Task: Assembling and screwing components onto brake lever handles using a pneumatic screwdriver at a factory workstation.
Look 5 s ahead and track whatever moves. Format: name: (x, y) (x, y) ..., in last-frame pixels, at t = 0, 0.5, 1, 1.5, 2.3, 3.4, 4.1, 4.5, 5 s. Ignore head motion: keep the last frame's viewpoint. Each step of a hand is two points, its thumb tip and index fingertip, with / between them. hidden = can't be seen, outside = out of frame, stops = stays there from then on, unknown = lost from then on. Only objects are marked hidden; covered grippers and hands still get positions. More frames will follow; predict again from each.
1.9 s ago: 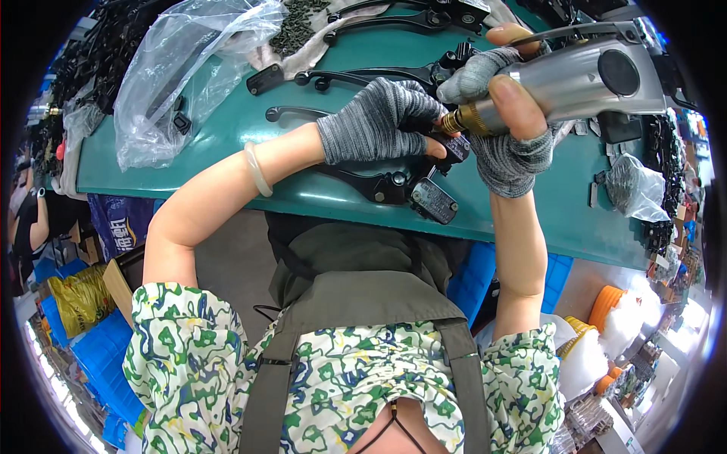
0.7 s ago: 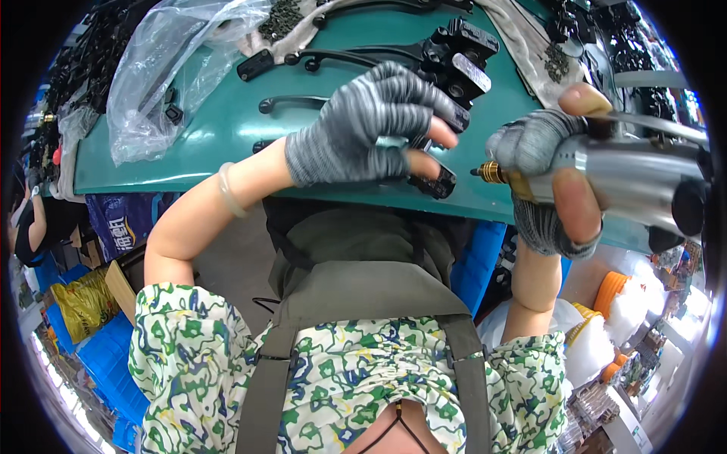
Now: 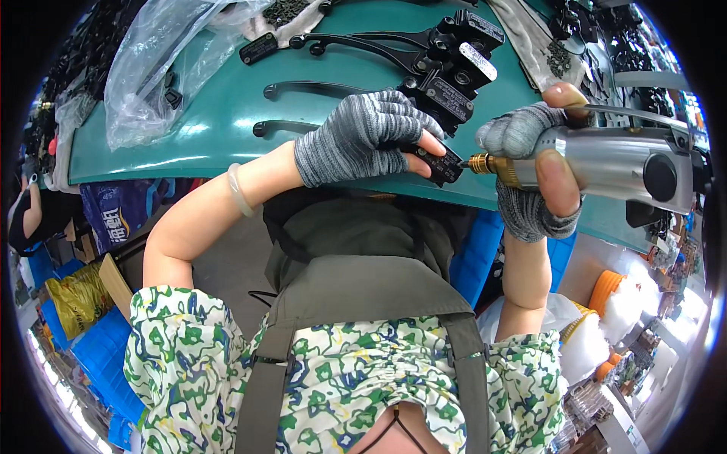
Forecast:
silver pneumatic screwdriver: (596, 162) (583, 146) (557, 112) (543, 100) (599, 140) (602, 31) stops
small bunch of black brake levers: outside outside outside outside outside (411, 17) (597, 177) (661, 169) hidden
large bunch of black brake levers: (434, 82) (434, 82) (434, 82) (434, 82) (434, 82) (423, 75) (417, 60) (465, 110) (553, 122)
left hand: (424, 177)/(439, 155) (417, 173)/(427, 149) (418, 169)/(414, 137) (415, 169)/(412, 134) (411, 165)/(415, 130) (351, 75)/(366, 46) (337, 112)/(337, 89) (375, 128)/(372, 108) (490, 132)/(476, 122)
right hand: (537, 158)/(538, 86) (516, 151)/(516, 84) (448, 116)/(470, 44) (461, 112)/(460, 37) (491, 106)/(489, 45) outside (571, 153)/(584, 157) (654, 161)/(654, 155) (639, 189)/(640, 188)

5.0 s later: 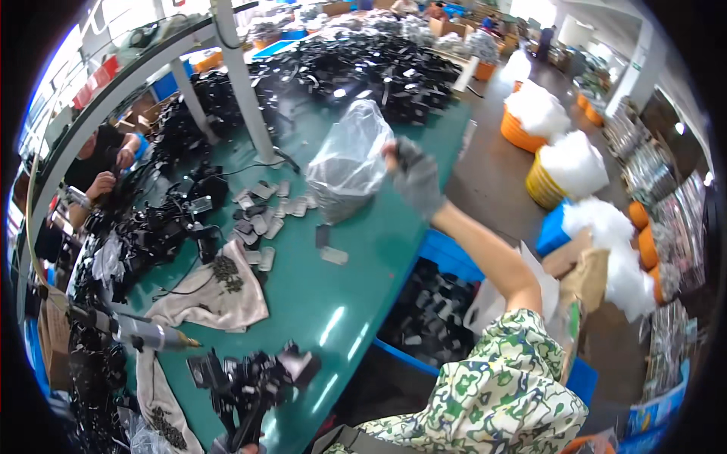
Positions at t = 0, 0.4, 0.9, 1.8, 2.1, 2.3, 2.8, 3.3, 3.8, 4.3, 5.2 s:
large bunch of black brake levers: (250, 386) (380, 320) (456, 119) (419, 82) (406, 81) (400, 72) hidden hidden hidden hidden hidden
black brake lever: hidden hidden hidden hidden hidden hidden hidden hidden (111, 432) (128, 437) (105, 430)
left hand: (255, 438)/(257, 425) (370, 384)/(355, 348) (378, 360)/(370, 317) (373, 356)/(373, 321) (361, 354)/(370, 333) (359, 352)/(372, 332) (377, 346)/(377, 309) (180, 447)/(167, 437) (118, 442)/(112, 436) (137, 444)/(134, 441) outside/(121, 448)
right hand: (390, 158)/(388, 155) (344, 367)/(343, 348) (426, 150)/(425, 141) (392, 114)/(425, 87) (386, 109)/(409, 81) (394, 102)/(410, 75) (413, 122)/(415, 117) (344, 341)/(338, 338) (275, 410)/(269, 415) (123, 429)/(115, 412) (228, 425)/(228, 417)

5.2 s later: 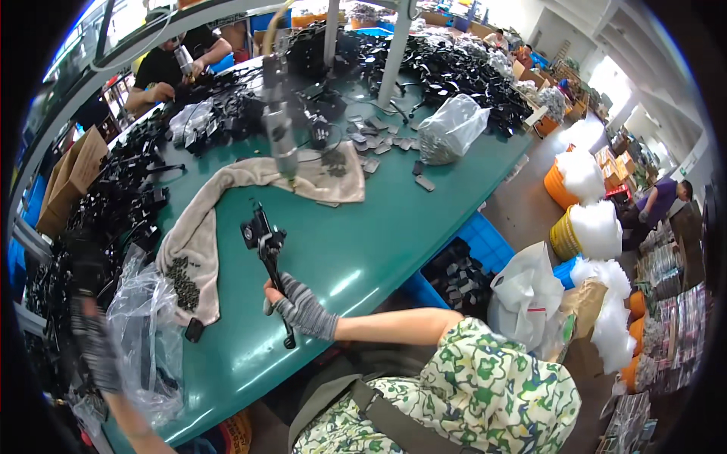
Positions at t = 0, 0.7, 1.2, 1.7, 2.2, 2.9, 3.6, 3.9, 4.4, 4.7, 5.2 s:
black brake lever: (267, 244) (258, 264) (259, 277) (272, 277) (270, 233) (251, 222) (235, 219) stops
black brake lever: (85, 267) (237, 264) (234, 271) (232, 273) (206, 273) (263, 247) (238, 245) stops
black brake lever: hidden hidden hidden hidden hidden hidden (144, 243) (149, 227) (149, 217) (154, 217) (160, 173)
black brake lever: hidden hidden hidden hidden hidden hidden hidden hidden hidden (73, 386) (248, 329)
left hand: (96, 313)/(89, 298) (267, 301)/(250, 284) (258, 318)/(238, 297) (249, 326)/(239, 293) (228, 320)/(223, 303) (262, 269)/(245, 249) (112, 284)/(101, 285) (123, 286)/(117, 278) (41, 295)/(44, 301) unknown
right hand: (268, 293)/(266, 289) (281, 313)/(267, 286) (286, 285)/(259, 254) (290, 295)/(262, 251) (265, 218)/(268, 226) (258, 217)/(248, 199) (235, 218)/(220, 209) (166, 230)/(143, 214) (154, 220)/(132, 205) (158, 216)/(145, 206) (177, 177)/(154, 164)

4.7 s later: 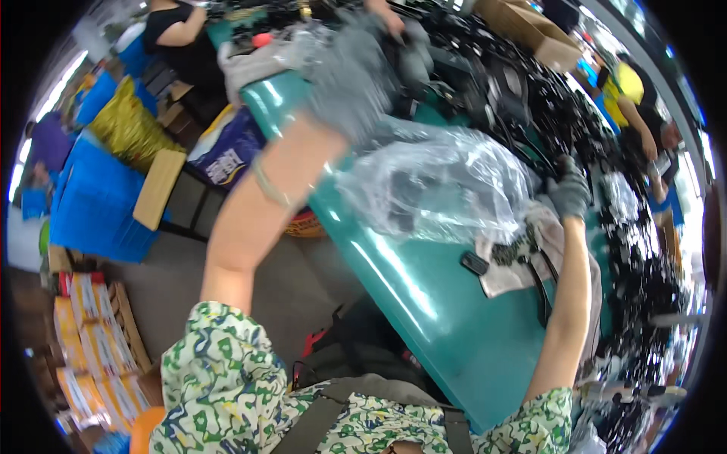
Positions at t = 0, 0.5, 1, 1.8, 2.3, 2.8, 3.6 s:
black brake lever: (551, 168) (614, 209) (535, 324) (543, 313) stops
black brake lever: (392, 51) (490, 340) (487, 343) (516, 346) (531, 329) stops
black brake lever: hidden hidden hidden (533, 170) (533, 170) (531, 153) (467, 368)
left hand: outside/(407, 11) (481, 287)/(477, 307) (479, 344)/(494, 329) (527, 325)/(547, 309) (490, 134)/(495, 120) (474, 101)/(473, 90) (507, 31)/(504, 37)
right hand: (552, 174)/(560, 155) (606, 224)/(621, 200) (530, 338)/(552, 324) (522, 354)/(537, 340) (556, 236)/(579, 215) (528, 171)/(542, 139) (462, 384)/(492, 363)

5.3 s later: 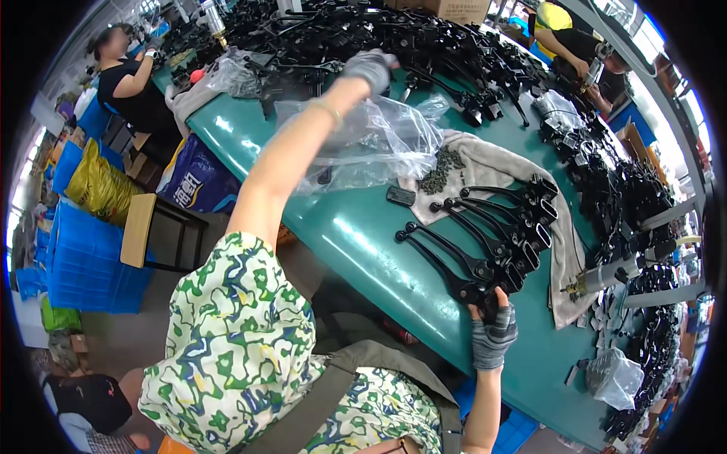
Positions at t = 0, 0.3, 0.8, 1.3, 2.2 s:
black brake lever: hidden (372, 93) (446, 56) (446, 328) (447, 319)
left hand: (380, 84)/(388, 74) (371, 106)/(374, 89) (446, 86)/(465, 49) (442, 331)/(477, 319) (428, 323)/(453, 301)
right hand: (470, 307)/(493, 288) (469, 311)/(493, 291) (468, 310)/(493, 288) (478, 310)/(496, 292) (581, 349)/(597, 342)

